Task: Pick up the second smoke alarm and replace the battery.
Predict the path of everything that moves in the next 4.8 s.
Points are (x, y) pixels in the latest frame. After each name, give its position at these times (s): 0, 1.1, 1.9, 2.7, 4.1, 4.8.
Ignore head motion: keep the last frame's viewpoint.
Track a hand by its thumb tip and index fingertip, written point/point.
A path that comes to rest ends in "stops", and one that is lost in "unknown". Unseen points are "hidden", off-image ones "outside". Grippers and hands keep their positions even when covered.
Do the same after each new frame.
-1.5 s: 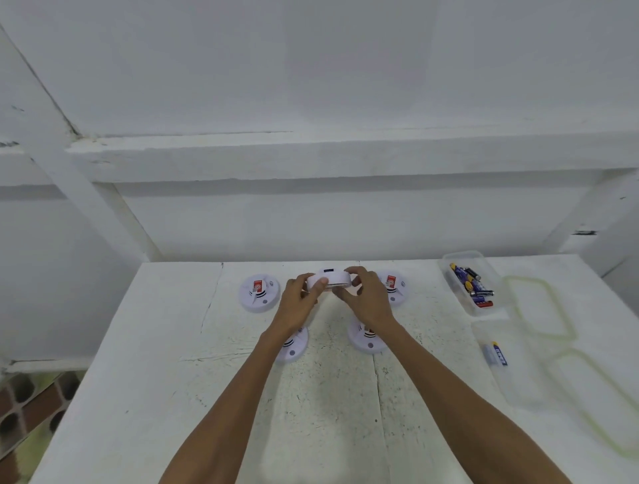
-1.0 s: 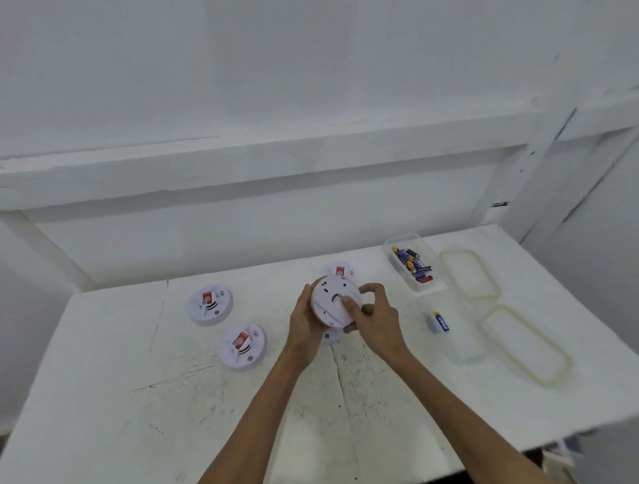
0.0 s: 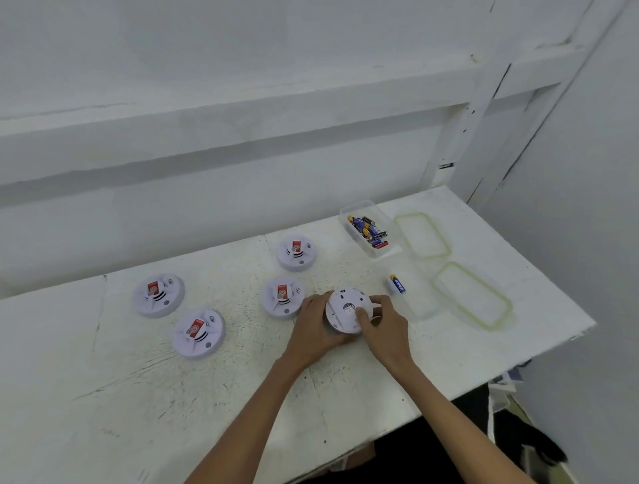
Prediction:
white alarm mounting plate: (349, 308) (347, 308) (372, 299) (376, 302) hidden hidden
left hand: (357, 331)/(341, 296) (356, 334)/(336, 296) (352, 336)/(331, 294) stops
right hand: (359, 309)/(367, 302) (342, 325)/(356, 296) (384, 305)/(382, 300) (378, 326)/(378, 307) (349, 298)/(358, 307) (348, 305)/(350, 299)

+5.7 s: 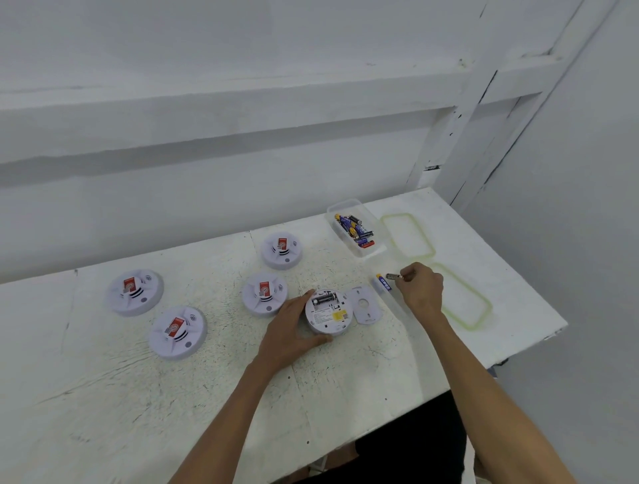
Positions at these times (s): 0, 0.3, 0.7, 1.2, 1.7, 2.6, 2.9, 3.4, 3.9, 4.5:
black AA battery: (323, 299) (323, 299) (324, 298) hidden hidden (335, 275) (385, 271) (387, 282) stops
right hand: (401, 281)/(400, 277) (398, 287)/(392, 288) (385, 263)/(378, 264) (311, 299)/(325, 296) (308, 299)/(324, 297) (338, 277)/(335, 272) (390, 272)/(388, 275) (397, 274)/(393, 281) (372, 231)/(365, 232) (360, 225)/(356, 223)

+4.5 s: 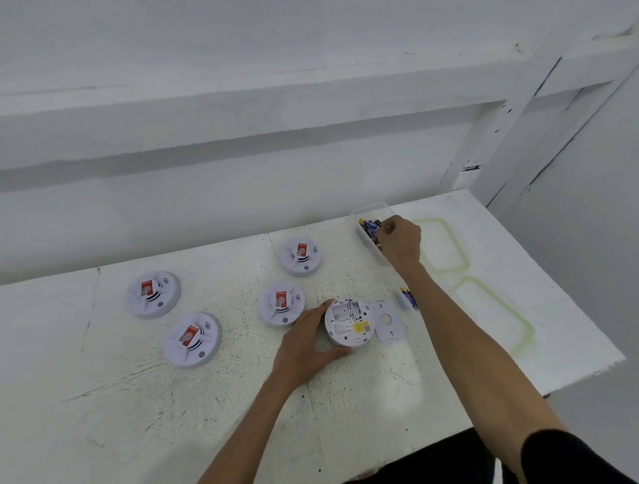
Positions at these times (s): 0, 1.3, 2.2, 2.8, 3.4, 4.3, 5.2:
blue and yellow AA battery: (379, 228) (342, 316) (343, 315) (343, 315) (343, 314) hidden (345, 316)
blue and yellow AA battery: hidden hidden hidden hidden (375, 213) (350, 309) (346, 308)
right hand: (387, 232)/(383, 230) (351, 324)/(358, 325) (392, 237)/(387, 234) (369, 222)/(367, 223) (373, 217)/(373, 210) (333, 313)/(336, 305) (373, 309)/(365, 302)

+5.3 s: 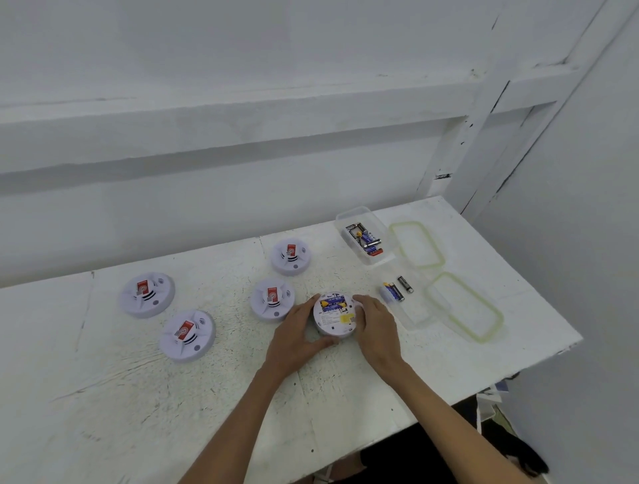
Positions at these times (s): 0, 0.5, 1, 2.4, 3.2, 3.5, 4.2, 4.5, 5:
white alarm mounting plate: hidden (366, 308) (365, 311) (336, 314) stops
right hand: (359, 307)/(355, 299) (360, 325)/(371, 315) (356, 320)/(370, 298) (329, 323)/(347, 298) (331, 325)/(347, 291) (329, 325)/(348, 291) (333, 333)/(350, 304) (330, 340)/(351, 306) (333, 335)/(354, 315)

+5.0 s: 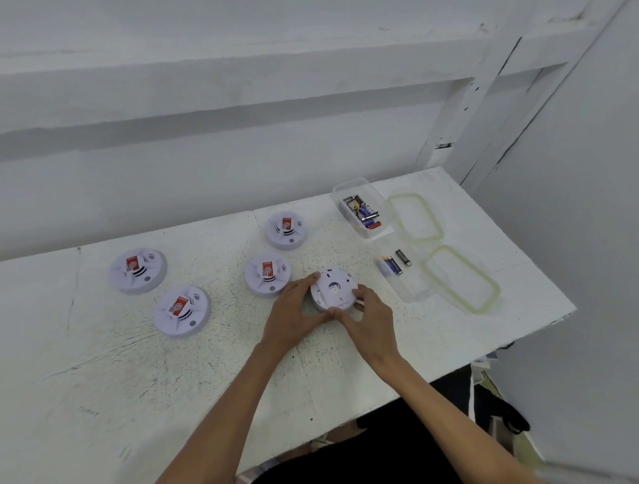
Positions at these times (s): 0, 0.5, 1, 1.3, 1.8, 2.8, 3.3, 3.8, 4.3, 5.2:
left hand: (338, 312)/(317, 274) (335, 315)/(313, 274) (339, 317)/(315, 275) (335, 304)/(313, 274) (316, 287)/(314, 271) (334, 299)/(320, 262) (332, 297)/(321, 263) (333, 298)/(321, 261) (324, 293)/(316, 262) (312, 288)/(313, 265)
right hand: (331, 308)/(352, 289) (323, 313)/(353, 282) (320, 293)/(347, 280) (336, 282)/(341, 279) (352, 282)/(347, 283) (345, 279)/(342, 291) stops

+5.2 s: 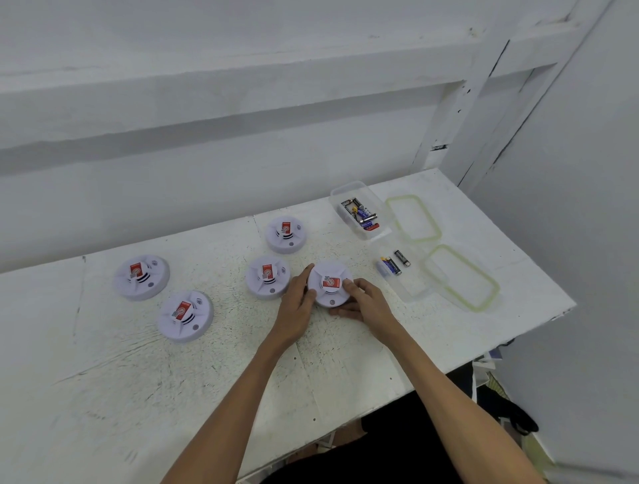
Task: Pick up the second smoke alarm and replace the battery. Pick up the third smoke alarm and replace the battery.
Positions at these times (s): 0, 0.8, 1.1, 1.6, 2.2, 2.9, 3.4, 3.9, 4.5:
white round smoke alarm: (330, 283) (331, 284) (330, 284) (330, 285) (329, 284) (328, 279) (244, 238) (214, 251) (224, 245)
left hand: (313, 290)/(313, 267) (313, 290)/(313, 267) (314, 289)/(313, 267) (312, 290)/(312, 266) (312, 290)/(312, 267) (314, 285)/(315, 263) (255, 259)/(228, 229) (229, 265)/(201, 255) (245, 248)/(228, 228)
right hand: (343, 281)/(339, 290) (343, 281)/(340, 289) (343, 280)/(340, 289) (343, 281)/(339, 289) (343, 281)/(339, 289) (342, 277)/(338, 286) (256, 228)/(268, 233) (238, 251)/(242, 253) (291, 232)/(282, 230)

